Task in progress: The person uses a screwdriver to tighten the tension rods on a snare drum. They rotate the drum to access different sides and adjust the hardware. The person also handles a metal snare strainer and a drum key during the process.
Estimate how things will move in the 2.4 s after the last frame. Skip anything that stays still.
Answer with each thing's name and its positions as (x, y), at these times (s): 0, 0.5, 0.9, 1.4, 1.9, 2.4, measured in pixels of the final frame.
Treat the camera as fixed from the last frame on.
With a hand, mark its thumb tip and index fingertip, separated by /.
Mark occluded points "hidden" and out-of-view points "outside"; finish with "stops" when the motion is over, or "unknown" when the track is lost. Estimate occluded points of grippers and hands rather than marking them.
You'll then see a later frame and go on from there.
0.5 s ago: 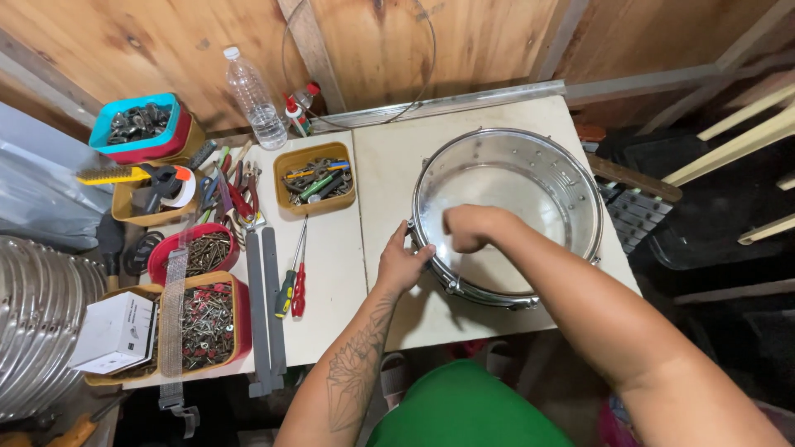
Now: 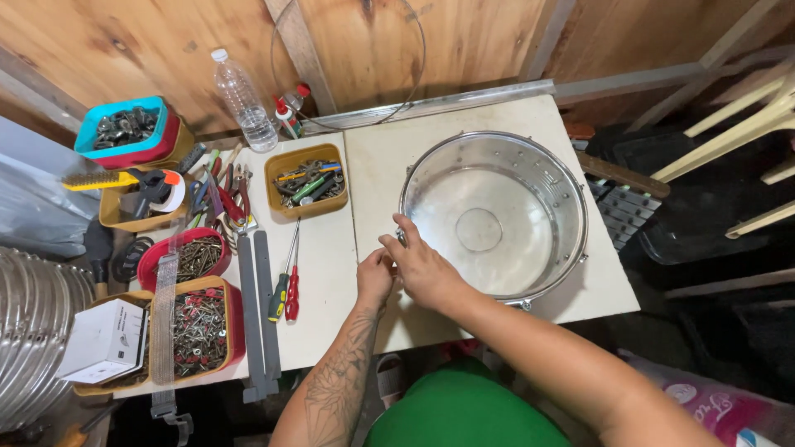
chrome snare drum: (493, 219) (484, 222) (485, 217) (478, 196) stops
long metal drum key wrench: hidden hidden (452, 307) (533, 299) (508, 236) (492, 279)
left hand: (393, 255)/(398, 249) (406, 224)/(399, 243) (404, 204)/(400, 222) (413, 219)/(402, 222) (415, 221)/(396, 215) (415, 218)/(403, 210)
right hand: (403, 267)/(385, 240) (387, 294)/(377, 280) (419, 364)/(414, 351) (560, 328)/(556, 315) (512, 227)/(502, 215) (448, 317)/(464, 303)

